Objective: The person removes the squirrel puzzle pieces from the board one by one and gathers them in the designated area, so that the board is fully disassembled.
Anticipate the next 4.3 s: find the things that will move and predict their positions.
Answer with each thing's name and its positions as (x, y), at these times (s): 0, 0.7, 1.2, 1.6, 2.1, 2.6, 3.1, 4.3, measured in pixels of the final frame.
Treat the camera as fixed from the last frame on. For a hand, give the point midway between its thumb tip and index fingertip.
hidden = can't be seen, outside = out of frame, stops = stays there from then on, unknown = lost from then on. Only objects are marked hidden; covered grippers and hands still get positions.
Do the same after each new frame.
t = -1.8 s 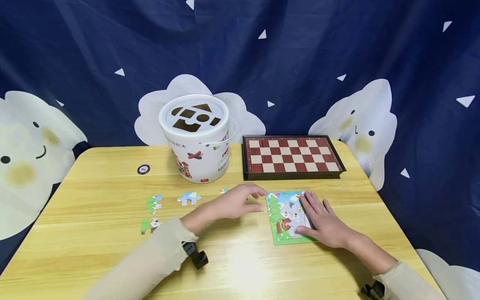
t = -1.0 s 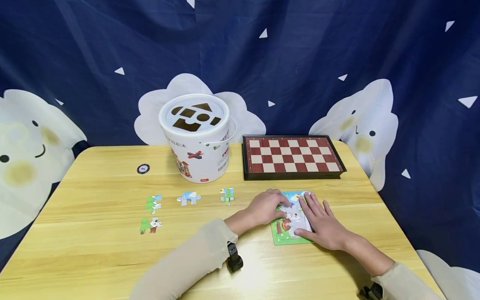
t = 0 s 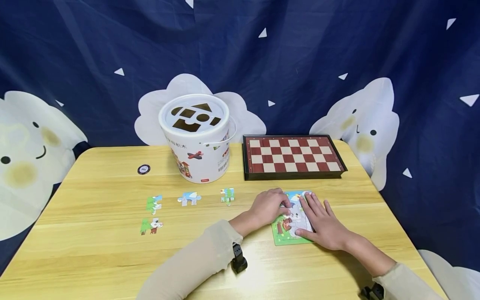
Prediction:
puzzle piece with gray squirrel cheek: (296, 215) (296, 216) (296, 215) (297, 215) (297, 214) (296, 211) (290, 207) (189, 213)
left hand: (289, 210) (290, 210) (290, 208) (292, 206) (293, 206) (291, 203) (283, 197) (183, 206)

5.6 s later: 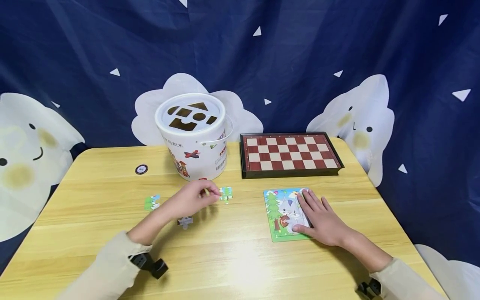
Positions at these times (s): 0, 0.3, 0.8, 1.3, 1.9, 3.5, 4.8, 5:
puzzle piece with squirrel tail tip: hidden hidden (309, 212) (309, 212) (309, 212) (306, 210) (234, 210) (225, 211)
left hand: (218, 199) (256, 201) (290, 208) (295, 212) (297, 213) (296, 209) (225, 212) (216, 213)
right hand: (296, 211) (300, 209) (305, 210) stops

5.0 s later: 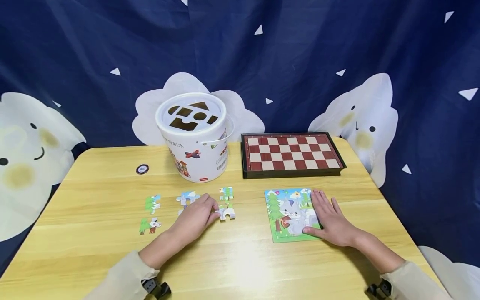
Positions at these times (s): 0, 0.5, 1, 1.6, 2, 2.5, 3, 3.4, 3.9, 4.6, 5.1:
puzzle piece with tree trunk and acorn: (281, 227) (281, 227) (281, 227) (281, 227) (281, 227) (281, 227) (282, 227) (283, 227) (283, 225) (245, 225) (201, 232)
left hand: (217, 213) (211, 216) (227, 209) (270, 210) (281, 219) (281, 222) (280, 224) (281, 223) (281, 219) (242, 218) (196, 224)

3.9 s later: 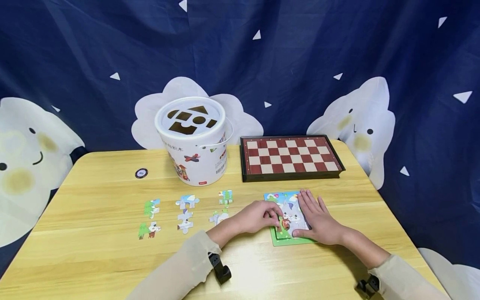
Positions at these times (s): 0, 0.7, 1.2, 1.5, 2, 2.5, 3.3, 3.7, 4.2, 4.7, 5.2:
puzzle piece with tree trunk and acorn: (283, 227) (245, 228) (200, 235) (172, 244) (145, 255) (142, 260) stops
left hand: (281, 222) (242, 221) (195, 228) (167, 237) (140, 247) (136, 251) (175, 224) (221, 218) (266, 214) (287, 222) (293, 223)

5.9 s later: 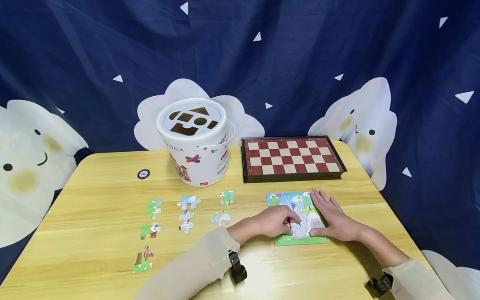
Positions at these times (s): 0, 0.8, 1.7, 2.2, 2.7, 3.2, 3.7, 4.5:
puzzle piece with gray squirrel body: (300, 230) (299, 228) (292, 213) (259, 217) (216, 218) (186, 234) (182, 247) (180, 248)
left hand: (296, 228) (296, 226) (287, 210) (254, 212) (209, 214) (180, 230) (176, 242) (214, 222)

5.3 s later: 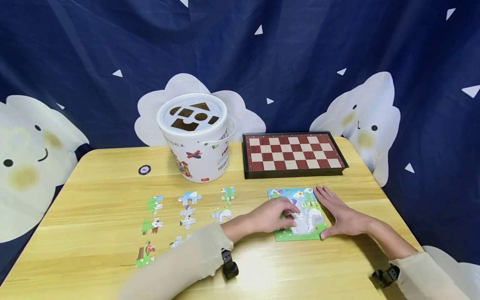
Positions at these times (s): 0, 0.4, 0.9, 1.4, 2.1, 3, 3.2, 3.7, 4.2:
puzzle piece with tail base and grass: (318, 227) (318, 227) (318, 227) (317, 224) (317, 225) (287, 211) (273, 209) (234, 213) (223, 226)
left hand: (297, 220) (304, 220) (309, 222) (309, 222) (310, 224) (280, 210) (266, 207) (228, 213) (216, 227)

